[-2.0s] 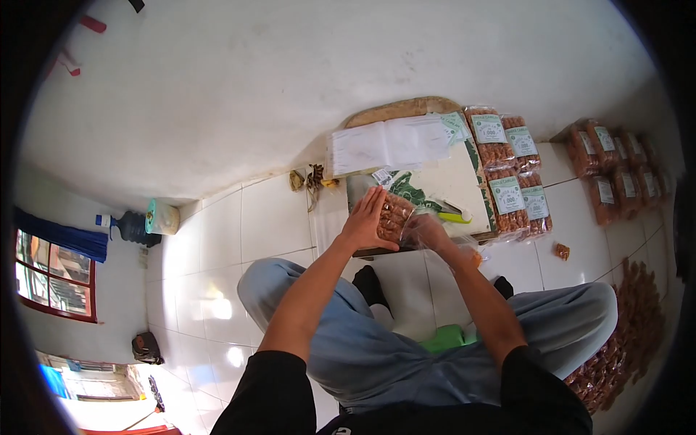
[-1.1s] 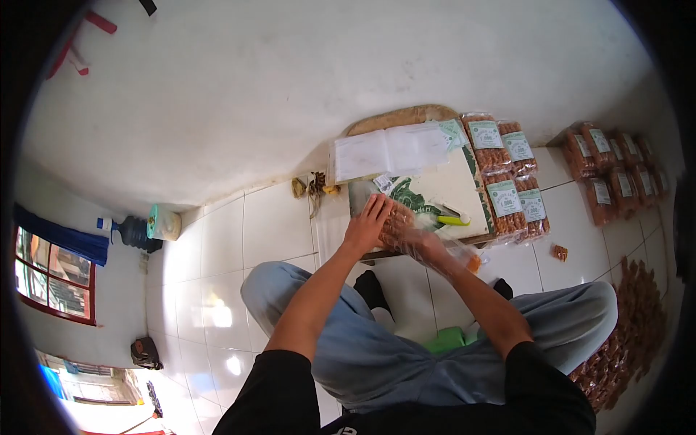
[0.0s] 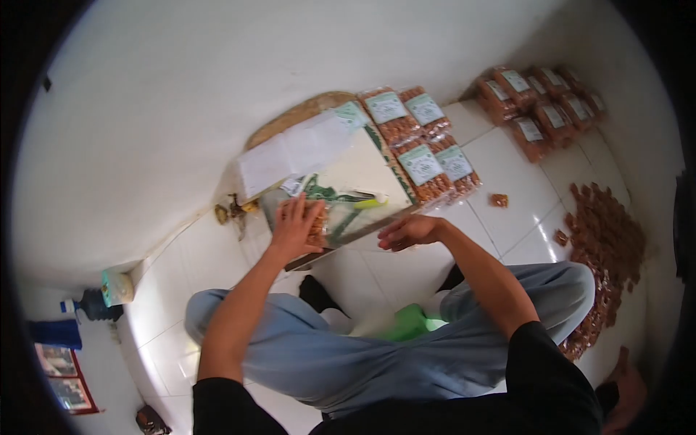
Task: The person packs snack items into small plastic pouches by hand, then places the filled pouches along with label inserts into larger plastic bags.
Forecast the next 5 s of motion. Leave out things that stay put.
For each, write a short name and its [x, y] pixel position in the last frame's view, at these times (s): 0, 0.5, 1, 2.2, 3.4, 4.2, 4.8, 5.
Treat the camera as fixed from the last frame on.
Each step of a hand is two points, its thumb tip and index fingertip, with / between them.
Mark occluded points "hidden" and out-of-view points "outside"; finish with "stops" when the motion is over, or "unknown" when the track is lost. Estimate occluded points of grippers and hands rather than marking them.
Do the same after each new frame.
bunch of small snack pouches: hidden hidden hidden [486, 243] [347, 205] [335, 187] [388, 179] [470, 195]
left hand: [320, 252]/[320, 201] [320, 250]/[323, 189] [337, 226]/[324, 175] [304, 231]/[288, 184] [332, 203]/[344, 199] [310, 199]/[314, 189] [344, 236]/[344, 224] [340, 224]/[338, 209]
right hand: [387, 236]/[379, 236] [540, 256]/[547, 257] [503, 255]/[512, 265] [485, 234]/[502, 243] [358, 229]/[343, 172] [349, 171]/[360, 161] [380, 191]/[377, 177] [462, 185]/[463, 190]

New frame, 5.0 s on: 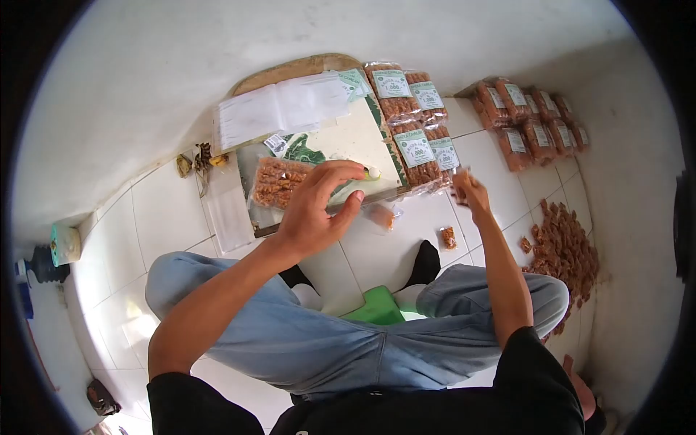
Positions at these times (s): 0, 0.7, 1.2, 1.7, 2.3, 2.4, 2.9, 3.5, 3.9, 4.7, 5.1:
bunch of small snack pouches: [461, 188] [433, 230] [444, 155] [326, 214] [323, 253] [315, 263] [335, 250] [334, 248] [328, 252] [313, 244] [329, 236]
left hand: [357, 194]/[360, 176] [352, 182]/[351, 162] [311, 151]/[310, 151] [279, 193]/[312, 178] [284, 226]/[311, 225] [280, 241]/[306, 238] [308, 247]/[307, 227] [322, 238]/[311, 231] [314, 235]/[304, 226] [263, 246]/[296, 223] [310, 223]/[315, 213]
right hand: [456, 178]/[454, 183] [420, 238]/[428, 228] [430, 159]/[441, 147] [320, 252]/[320, 205] [311, 252]/[311, 233] [306, 263]/[305, 246] [322, 248]/[332, 235] [339, 242]/[339, 228] [344, 251]/[335, 230] [332, 278]/[321, 225] [333, 266]/[334, 216]

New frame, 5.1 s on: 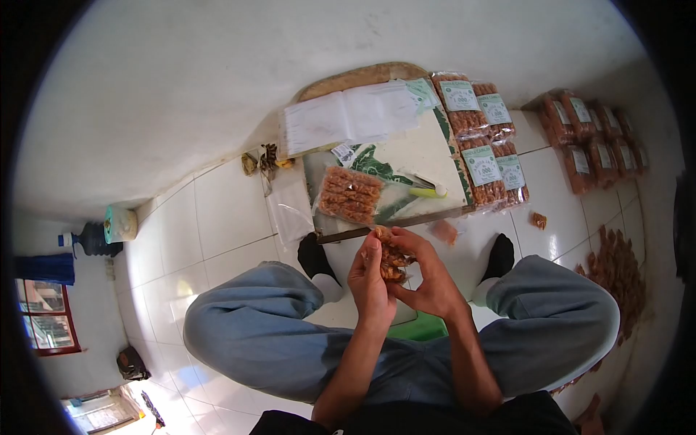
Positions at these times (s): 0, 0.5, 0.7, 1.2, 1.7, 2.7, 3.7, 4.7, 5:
bunch of small snack pouches: [390, 257] [398, 255] [399, 259] [397, 260] [470, 232] [455, 235] [406, 227] [388, 216] [389, 211]
left hand: [373, 242]/[378, 231] [367, 241]/[386, 230] [373, 242]/[389, 234] [394, 244]/[384, 230] [419, 233]/[421, 233] [444, 254]/[434, 249] [434, 253]/[431, 253] [374, 199]/[368, 174] [372, 187]/[363, 165]
right hand: [390, 285]/[397, 238] [398, 282]/[409, 240] [397, 281]/[406, 240] [393, 287]/[402, 240] [455, 244]/[484, 212] [466, 226]/[452, 226] [409, 238]/[405, 207] [399, 233]/[389, 198] [393, 231]/[385, 193]

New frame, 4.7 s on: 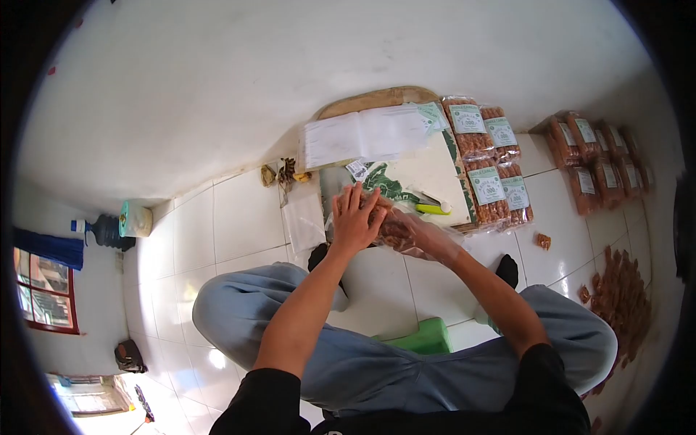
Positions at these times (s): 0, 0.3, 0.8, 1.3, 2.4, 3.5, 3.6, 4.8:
small snack pouch: [543, 241] [543, 241] [543, 241] [543, 241] [543, 241] [541, 249] [553, 258] [467, 260]
small snack pouch: [584, 294] [584, 294] [584, 294] [584, 294] [584, 294] [584, 294] [584, 294] [498, 252]
left hand: [383, 212]/[378, 189] [381, 202]/[374, 181] [384, 202]/[376, 180] [392, 212]/[369, 179] [399, 249]/[402, 203] unknown
right hand: [404, 246]/[397, 213] [399, 244]/[393, 207] [399, 249]/[387, 212] [407, 233]/[399, 218] [407, 237]/[395, 215] [545, 258]/[546, 243] [553, 262]/[558, 256] [491, 257]/[496, 244]

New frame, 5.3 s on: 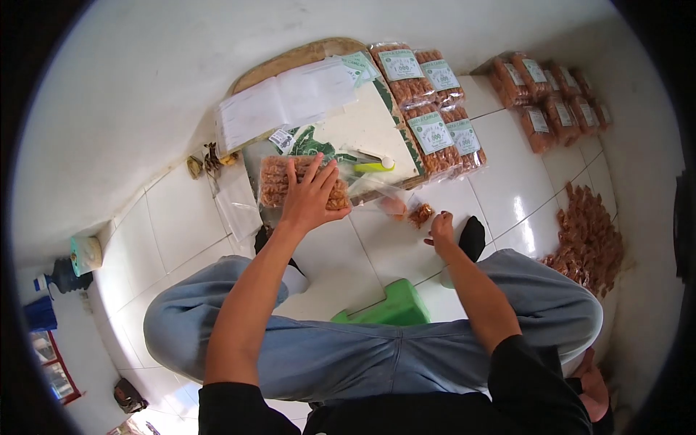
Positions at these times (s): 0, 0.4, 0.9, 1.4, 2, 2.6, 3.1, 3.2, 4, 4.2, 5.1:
small snack pouch: [421, 214] [418, 216] [414, 218] [423, 218] [424, 224] [425, 222] [426, 219] [424, 218] [412, 233] [412, 233] [418, 235]
right hand: [434, 214]/[442, 210] [426, 206]/[442, 202] [426, 223]/[412, 206] [424, 226]/[428, 213] [438, 201]/[437, 195] [436, 212]/[437, 203] [430, 228]/[436, 209] [427, 230]/[435, 209] [415, 225]/[431, 213] [420, 222]/[430, 215] [414, 246]/[425, 230]

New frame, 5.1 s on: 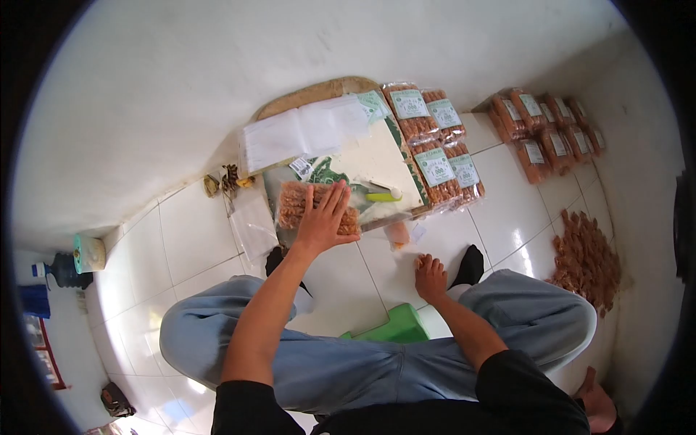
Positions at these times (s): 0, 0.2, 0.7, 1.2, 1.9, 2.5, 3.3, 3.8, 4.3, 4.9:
small snack pouch: [421, 262] [425, 256] [420, 235] [398, 225] [370, 208] [356, 209] hidden hidden hidden hidden
small snack pouch: hidden hidden [424, 235] [404, 230] hidden hidden hidden hidden hidden hidden
right hand: [417, 272]/[427, 257] [421, 259]/[426, 254] [423, 249]/[411, 224] [391, 219]/[391, 224] [376, 194]/[369, 201] [379, 197]/[375, 199] [363, 204]/[360, 203] [367, 205]/[362, 200] [366, 201]/[364, 198] [355, 192]/[358, 202]

